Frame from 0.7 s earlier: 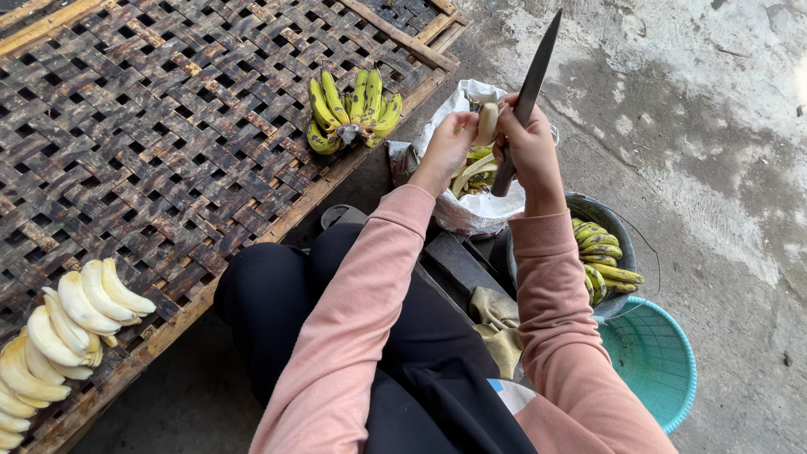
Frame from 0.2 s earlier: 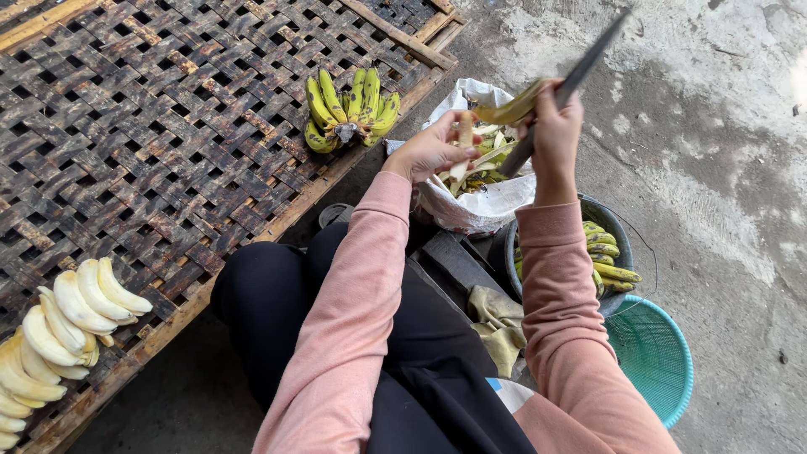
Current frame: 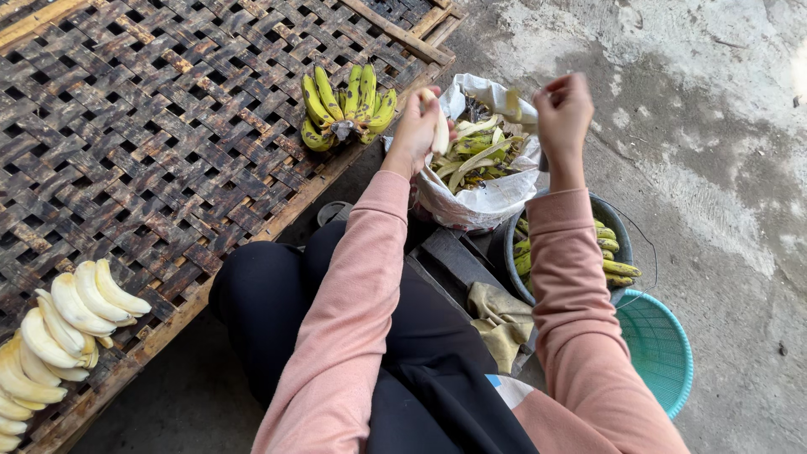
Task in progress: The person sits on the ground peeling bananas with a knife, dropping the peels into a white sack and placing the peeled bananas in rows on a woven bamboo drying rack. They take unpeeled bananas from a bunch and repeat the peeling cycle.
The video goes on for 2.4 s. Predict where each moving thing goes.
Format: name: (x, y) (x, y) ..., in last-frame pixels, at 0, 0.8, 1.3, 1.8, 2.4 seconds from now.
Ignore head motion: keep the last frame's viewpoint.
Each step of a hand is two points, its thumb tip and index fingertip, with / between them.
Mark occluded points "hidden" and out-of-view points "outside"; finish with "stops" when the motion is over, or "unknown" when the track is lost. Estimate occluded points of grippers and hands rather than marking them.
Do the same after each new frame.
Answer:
long dark kitchen knife: (555, 91) (519, 115) (502, 131) (520, 131) (536, 235)
left hand: (436, 100)/(441, 91) (412, 92)/(426, 87) (401, 89)/(416, 87) (408, 92)/(422, 91) (406, 98)/(420, 97)
right hand: (538, 87)/(547, 88) (505, 119)/(491, 123) (494, 150)/(489, 138) (502, 155)/(501, 124) (522, 233)/(502, 223)

